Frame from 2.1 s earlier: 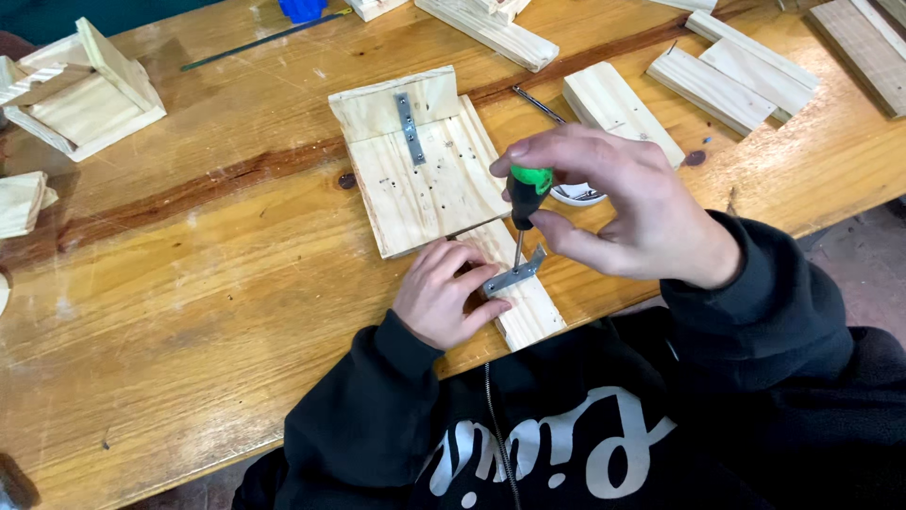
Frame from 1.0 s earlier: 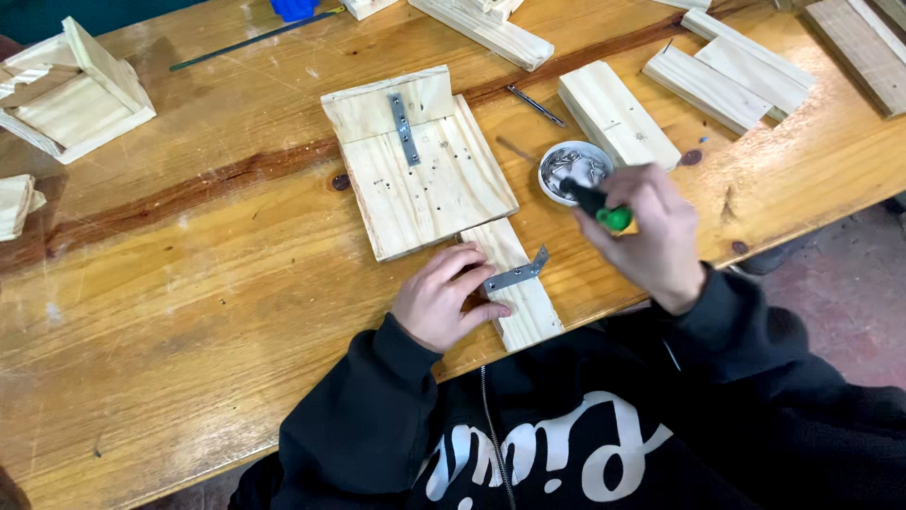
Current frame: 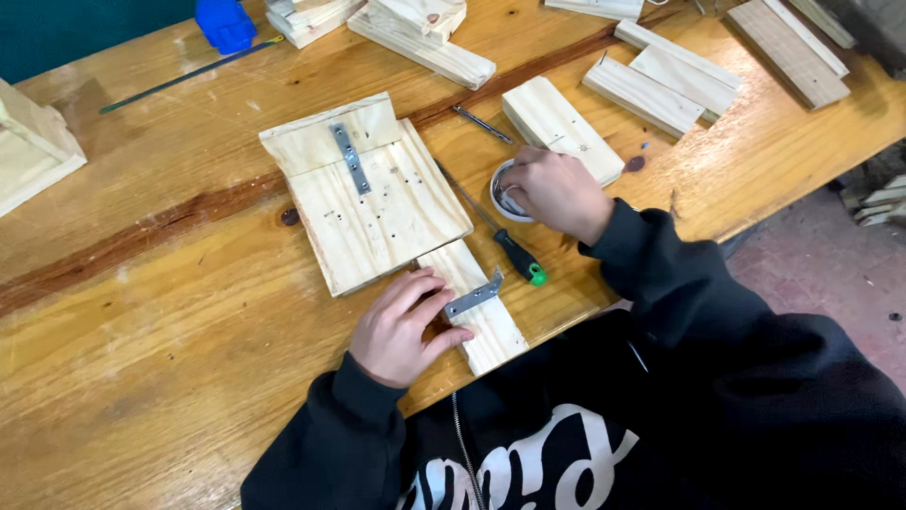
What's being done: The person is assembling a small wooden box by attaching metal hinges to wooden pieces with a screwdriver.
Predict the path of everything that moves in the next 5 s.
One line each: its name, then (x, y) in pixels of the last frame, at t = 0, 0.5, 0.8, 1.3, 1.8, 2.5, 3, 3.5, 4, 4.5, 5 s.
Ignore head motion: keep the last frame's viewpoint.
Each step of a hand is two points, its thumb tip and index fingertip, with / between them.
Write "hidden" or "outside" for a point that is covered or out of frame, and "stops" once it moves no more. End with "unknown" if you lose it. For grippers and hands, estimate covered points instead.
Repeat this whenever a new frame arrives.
green and black screwdriver: (507, 244) (507, 244) (507, 244) (507, 244) (507, 244) (507, 244) (507, 244) (510, 240) (564, 164) (514, 229) (501, 226)
small metal screw: hidden hidden (491, 189) (452, 301) (447, 310) stops
left hand: (475, 334)/(452, 295) (473, 332)/(450, 292) (473, 331)/(453, 294) (473, 334)/(445, 300) (471, 329)/(443, 308) (469, 326)/(442, 307) (469, 327)/(443, 308) (458, 314)/(444, 304) stops
right hand: (511, 192)/(511, 189) (507, 189)/(513, 187) (500, 195)/(482, 185) (456, 297)/(459, 298) (450, 295)/(468, 304) (449, 297)/(465, 304) (446, 312)/(462, 292) (521, 274)/(524, 240) (585, 166)/(615, 122) (524, 225)/(550, 148) (498, 221)/(527, 149)

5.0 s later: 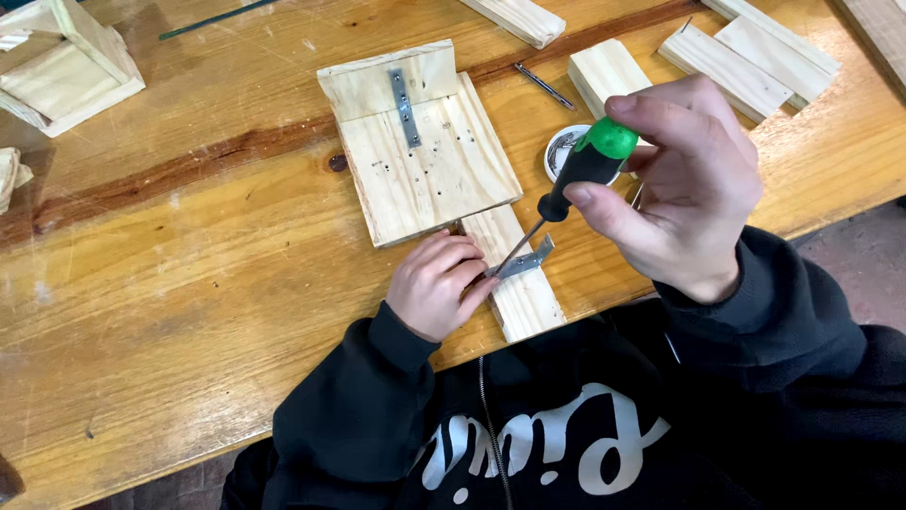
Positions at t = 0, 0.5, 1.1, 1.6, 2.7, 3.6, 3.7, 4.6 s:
green and black screwdriver: (566, 193) (571, 188) (553, 180) (535, 175) (533, 186) (519, 180) (514, 175) (522, 181)
right hand: (573, 184)/(619, 107) (576, 177)/(627, 102) (554, 174)/(600, 93) (527, 192)/(572, 102) (535, 183)/(536, 113) (533, 186)/(537, 108) (521, 178)/(533, 94) (531, 180)/(538, 101)

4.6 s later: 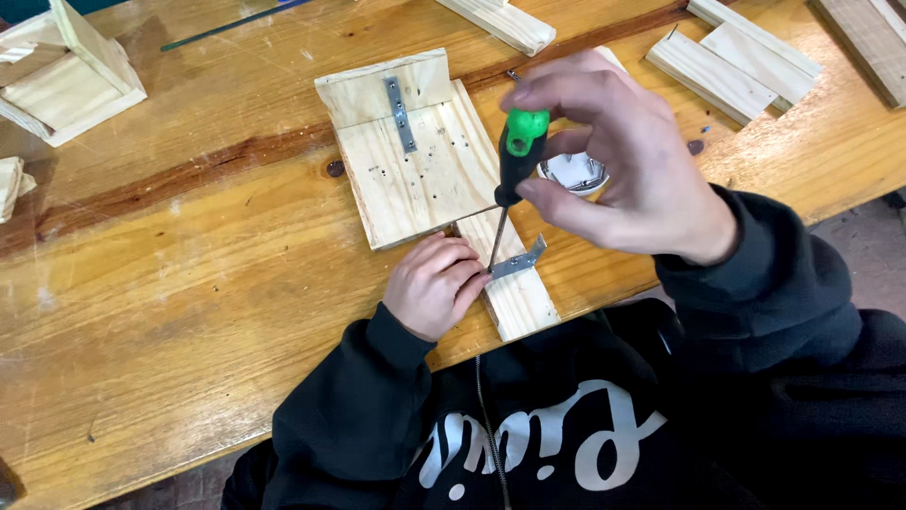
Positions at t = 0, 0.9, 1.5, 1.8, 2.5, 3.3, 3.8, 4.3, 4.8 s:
green and black screwdriver: (511, 178) (516, 185) (520, 184) (521, 200) (522, 190) (517, 204) (541, 190) (547, 176) (616, 170)
left hand: (490, 274)/(483, 268) (494, 284)/(484, 268) (501, 289)/(483, 269) (499, 290)/(483, 268) (499, 289)/(483, 268) (500, 291)/(482, 268) (500, 291)/(482, 269) (496, 287)/(481, 267) (492, 271)/(490, 268)
right hand: (520, 178)/(523, 101) (516, 190)/(538, 116) (512, 185)/(539, 122) (528, 190)/(538, 130) (493, 182)/(533, 118) (506, 200)/(545, 140) (524, 187)/(521, 137) (508, 185)/(529, 117) (602, 181)/(654, 179)

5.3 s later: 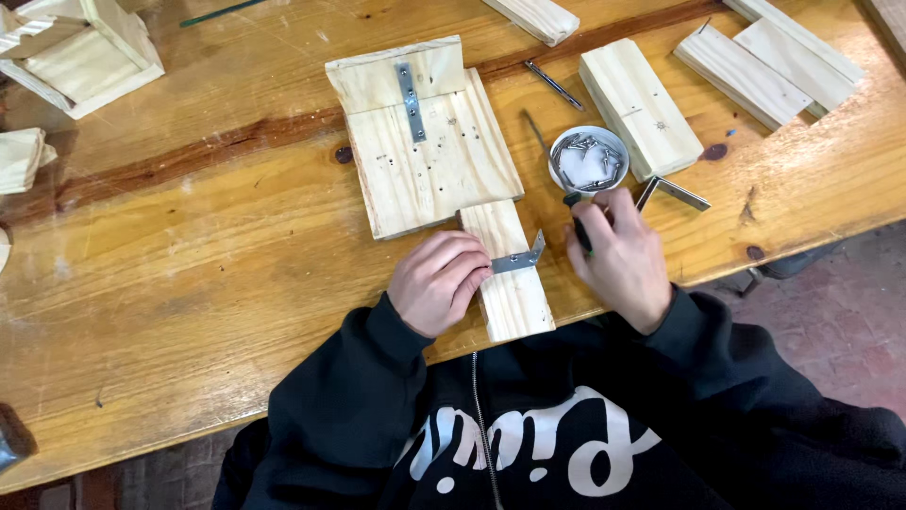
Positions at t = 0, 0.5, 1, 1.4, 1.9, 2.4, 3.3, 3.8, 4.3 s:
green and black screwdriver: (573, 203) (528, 232) stops
small wooden plank with metal bracket: (507, 269) (496, 253) (492, 253) (473, 252) (507, 167) (583, 129) (562, 115) (563, 102) (464, 119)
wooden box base with upright side: (426, 142) (426, 142) (426, 142) (426, 142) (411, 138) (425, 143) (413, 198) (422, 210) (468, 258)
left hand: (491, 266)/(486, 267) (481, 253)/(477, 253) (481, 254)/(479, 250) (471, 231)/(465, 229) (417, 182)/(417, 167) (520, 185)/(465, 136) (437, 234)/(434, 219) (437, 224)/(428, 193) (473, 277)/(478, 240)
right hand: (570, 225)/(578, 214) (543, 245)/(547, 215) (508, 195)/(507, 135) (476, 238)/(436, 198) (516, 175)/(507, 136) (598, 134)/(610, 93) (578, 123)/(598, 77) (575, 110)/(602, 61) (487, 121)/(505, 74)

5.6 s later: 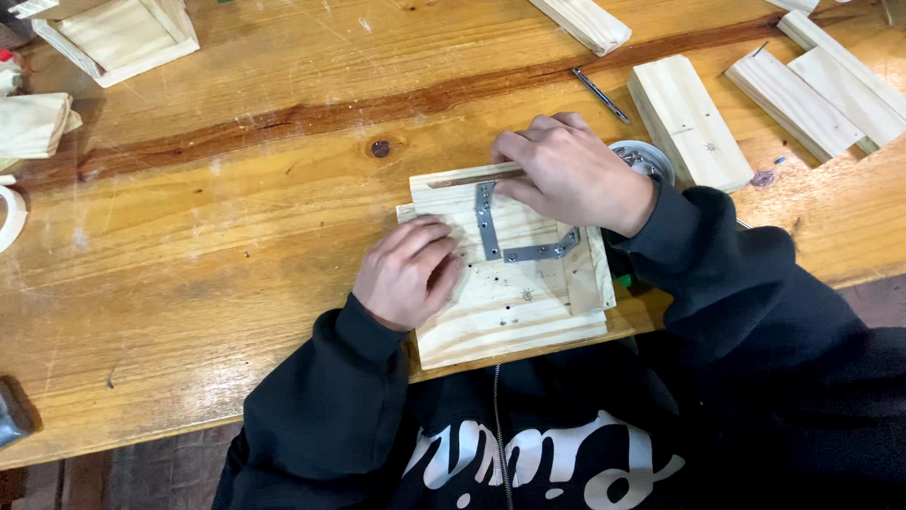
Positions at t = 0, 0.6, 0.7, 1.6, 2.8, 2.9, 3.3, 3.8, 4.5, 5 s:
small metal screw: hidden hidden hidden hidden hidden hidden (624, 192) (595, 171) (494, 251) (493, 251)
left hand: (461, 259)/(457, 245) (492, 298)/(491, 259) (490, 297)/(490, 259) (491, 291)/(492, 257) (491, 280)/(496, 253) (491, 280)/(496, 253) (491, 279)/(496, 252) (485, 286)/(486, 256) stops
right hand: (502, 188)/(508, 165) (495, 190)/(497, 169) (493, 189)/(498, 170) (572, 160)/(580, 116) (637, 187)/(633, 199) (637, 186)/(634, 198) (637, 186)/(639, 199) (593, 181)/(599, 172) (503, 243)/(503, 248) (497, 242)/(493, 249)

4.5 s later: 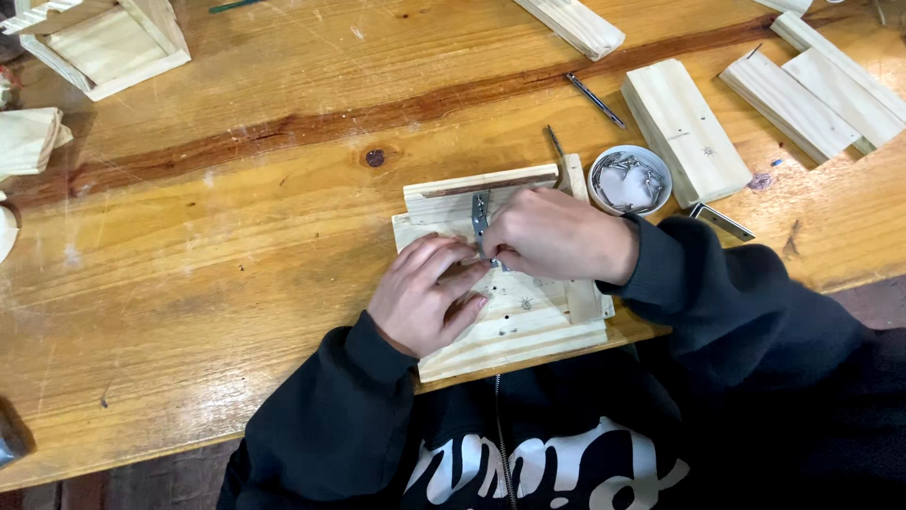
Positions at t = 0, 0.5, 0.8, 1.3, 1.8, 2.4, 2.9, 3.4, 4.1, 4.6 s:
green and black screwdriver: (559, 153) (559, 153) (559, 153) (559, 153) (593, 240) (595, 235) (578, 229) (658, 163) (589, 175) (559, 165)
left hand: (485, 300)/(486, 270) (485, 299)/(486, 270) (485, 301)/(486, 269) (487, 299)/(487, 268) (489, 304)/(492, 268) (483, 297)/(484, 266) (479, 286)/(477, 255) (477, 279)/(475, 251) stops
right hand: (502, 254)/(503, 259) (496, 252)/(493, 260) (494, 253)/(498, 255) (610, 235)/(619, 227) (604, 280)/(616, 237) (611, 265)/(612, 222) (584, 258)/(583, 216) (682, 199)/(690, 166) (616, 174)/(675, 97) (574, 156)/(612, 78)

